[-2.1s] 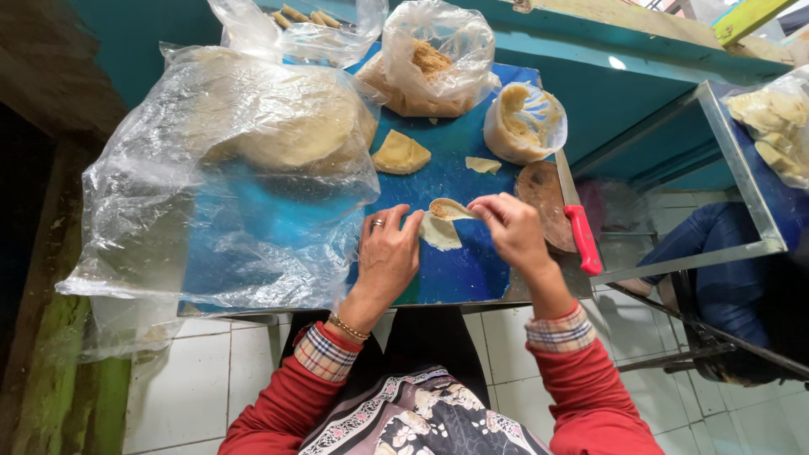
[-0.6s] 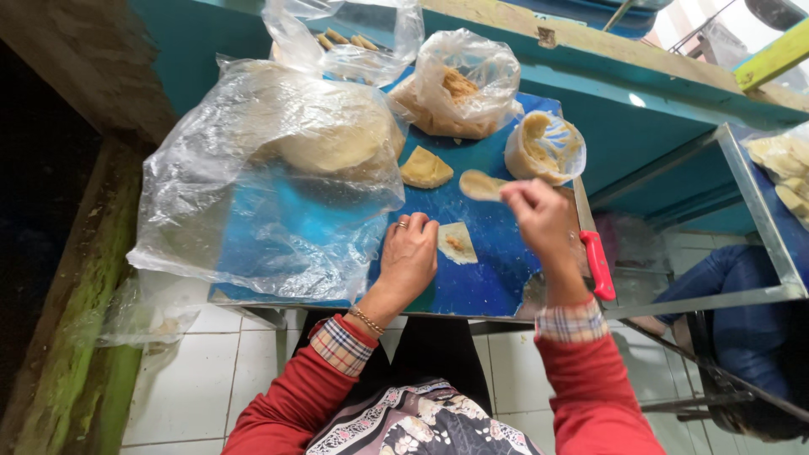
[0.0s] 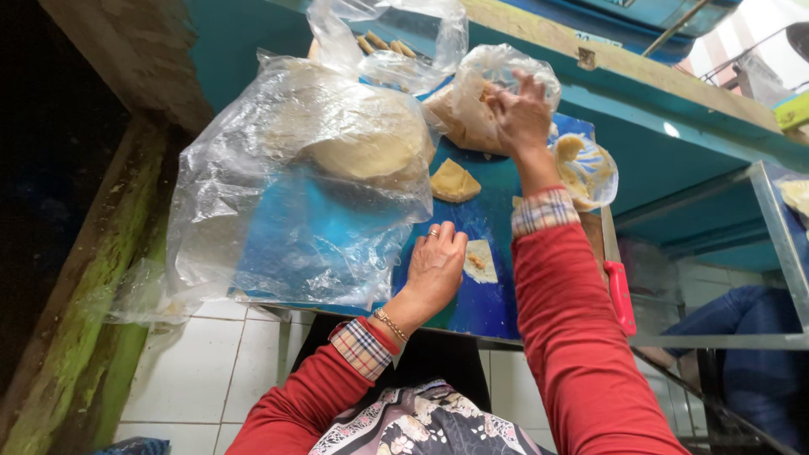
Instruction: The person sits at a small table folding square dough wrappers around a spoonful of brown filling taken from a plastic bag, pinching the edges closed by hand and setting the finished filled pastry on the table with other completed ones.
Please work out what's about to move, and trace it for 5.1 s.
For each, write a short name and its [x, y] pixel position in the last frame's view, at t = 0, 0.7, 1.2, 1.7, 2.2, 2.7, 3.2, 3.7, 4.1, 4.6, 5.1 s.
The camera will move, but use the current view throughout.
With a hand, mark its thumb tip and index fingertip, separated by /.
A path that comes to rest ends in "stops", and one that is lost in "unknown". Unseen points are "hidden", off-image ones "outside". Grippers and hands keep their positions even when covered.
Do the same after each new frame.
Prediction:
thin dough wrapper: [479, 262] [478, 256] [485, 252] [482, 252] [484, 258] [479, 274] [475, 270] [479, 276] [482, 275] [475, 263] [485, 176]
left hand: [451, 264]/[458, 248] [463, 243]/[459, 238] [471, 251]/[471, 247] [466, 249]/[464, 247] [466, 263]/[465, 262] [469, 273]/[461, 266] [468, 277]/[462, 279] [471, 276]/[466, 269] [464, 273]/[461, 273] [465, 257]/[470, 250] [459, 255]/[464, 249]
right hand: [487, 97]/[490, 86] [487, 266]/[495, 264] [479, 259]/[481, 253] [467, 271]/[475, 255] [478, 266]/[479, 261] [480, 281]/[478, 276] [475, 278]/[478, 273] [477, 277]/[481, 272] [476, 280]/[483, 273] [471, 287]/[481, 261] [491, 188]/[490, 172]

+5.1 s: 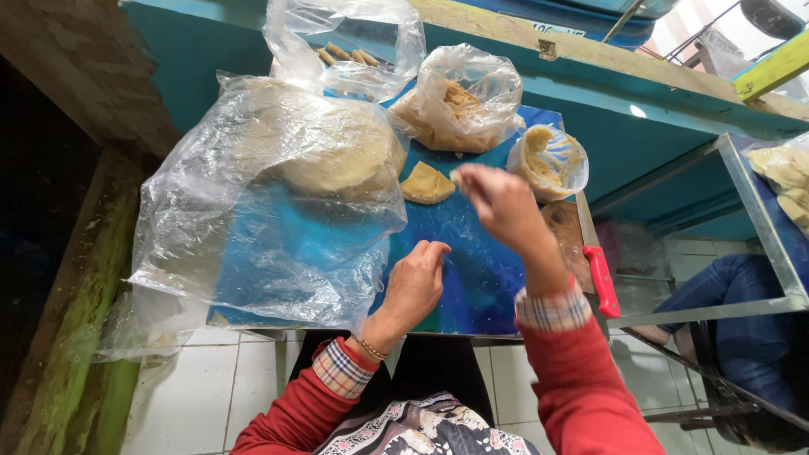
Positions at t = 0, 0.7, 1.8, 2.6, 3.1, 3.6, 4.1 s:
thin dough wrapper: hidden [419, 185] [473, 157] [455, 270] stops
left hand: [442, 257]/[446, 251] [448, 263]/[449, 257] [427, 217]/[426, 177] [432, 274]/[435, 270] stops
right hand: [466, 187]/[463, 172] [427, 196]/[425, 183] [474, 141]/[472, 133] [528, 166]/[540, 149] [529, 176]/[531, 168] [476, 261]/[447, 241] [477, 258]/[451, 239]

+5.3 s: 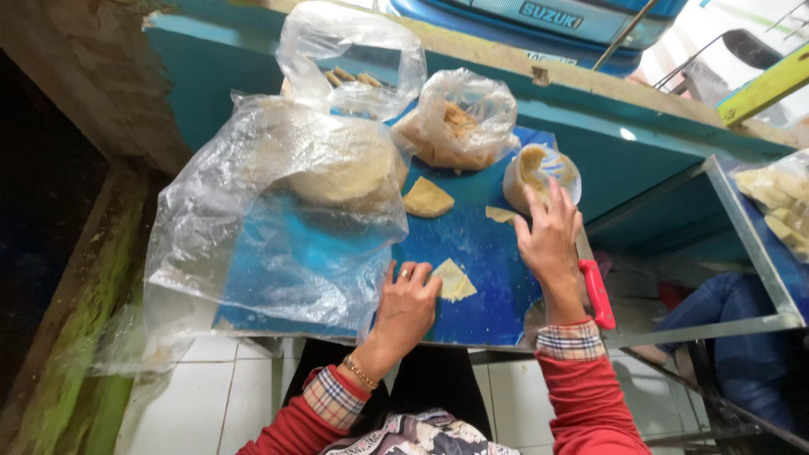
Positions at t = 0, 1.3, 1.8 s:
right hand: [516, 219]/[527, 189] [465, 110]/[465, 112] [490, 117]/[485, 120]

